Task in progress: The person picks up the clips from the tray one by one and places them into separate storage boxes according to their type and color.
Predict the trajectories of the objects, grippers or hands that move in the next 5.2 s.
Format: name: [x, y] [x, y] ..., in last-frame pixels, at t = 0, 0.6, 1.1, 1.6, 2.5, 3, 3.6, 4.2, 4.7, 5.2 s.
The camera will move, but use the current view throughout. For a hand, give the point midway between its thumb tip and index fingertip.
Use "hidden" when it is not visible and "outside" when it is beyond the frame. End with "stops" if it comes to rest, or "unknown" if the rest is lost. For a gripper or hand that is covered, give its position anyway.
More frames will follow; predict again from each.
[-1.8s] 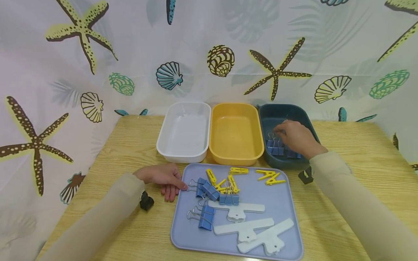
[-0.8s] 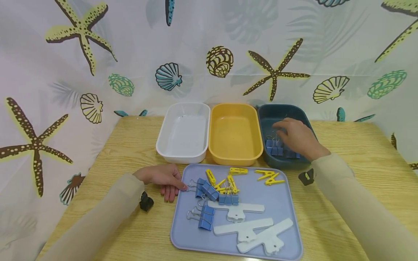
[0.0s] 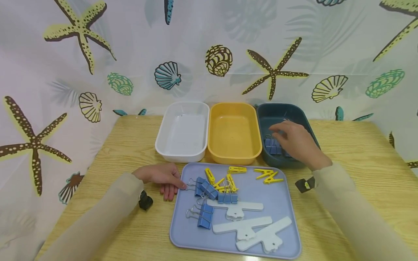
right hand: [269, 133] [259, 139] [254, 148] [252, 152] [238, 166] [232, 173] [226, 182] stops

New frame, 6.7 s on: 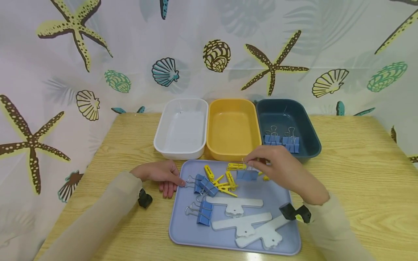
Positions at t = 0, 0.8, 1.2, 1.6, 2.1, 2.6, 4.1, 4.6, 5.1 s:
blue binder clip: [247, 174] [258, 167] [260, 165] [262, 162] [265, 160] [266, 158] [270, 149] [271, 146] [271, 143]
right hand: [247, 163] [258, 156] [261, 155] [263, 151] [265, 149] [265, 147] [269, 140] [270, 136] [270, 133]

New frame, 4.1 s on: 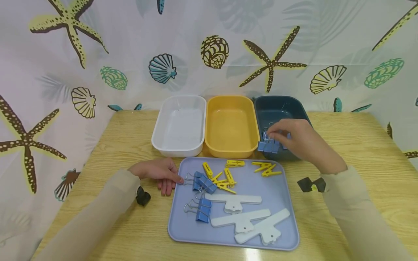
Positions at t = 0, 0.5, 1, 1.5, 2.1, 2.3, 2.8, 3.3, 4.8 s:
blue binder clip: [268, 146] [270, 143] [270, 140] [272, 137] [273, 135] [273, 134] [274, 131] [275, 129] [278, 121]
right hand: [267, 137] [269, 133] [269, 130] [271, 127] [273, 125] [273, 125] [274, 123] [275, 121] [278, 113]

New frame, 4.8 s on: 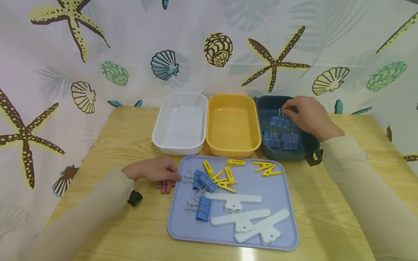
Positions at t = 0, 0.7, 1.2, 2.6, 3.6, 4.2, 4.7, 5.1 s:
blue binder clip: [280, 121] [282, 118] [279, 117] [277, 118] [271, 124] [270, 129] stops
right hand: [280, 113] [282, 110] [279, 108] [277, 110] [271, 116] [270, 120] stops

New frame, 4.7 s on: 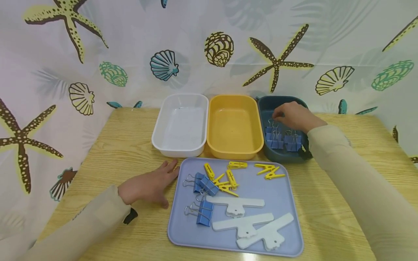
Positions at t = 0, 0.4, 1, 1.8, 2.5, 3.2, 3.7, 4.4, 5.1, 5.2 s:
right hand: [272, 120] [270, 121] [270, 119] [268, 118] [264, 119] [260, 122] [257, 123] [251, 127] [245, 131] [244, 132]

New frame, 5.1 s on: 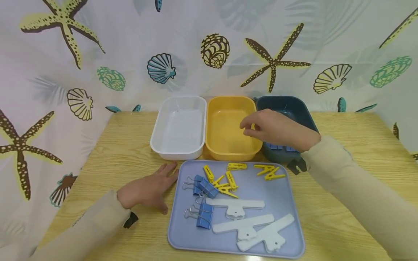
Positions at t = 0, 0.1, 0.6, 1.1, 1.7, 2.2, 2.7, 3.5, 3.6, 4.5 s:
right hand: [243, 132] [242, 133] [239, 136] [236, 139] [233, 143] [229, 150] [226, 155] [219, 165] [218, 166] [211, 177]

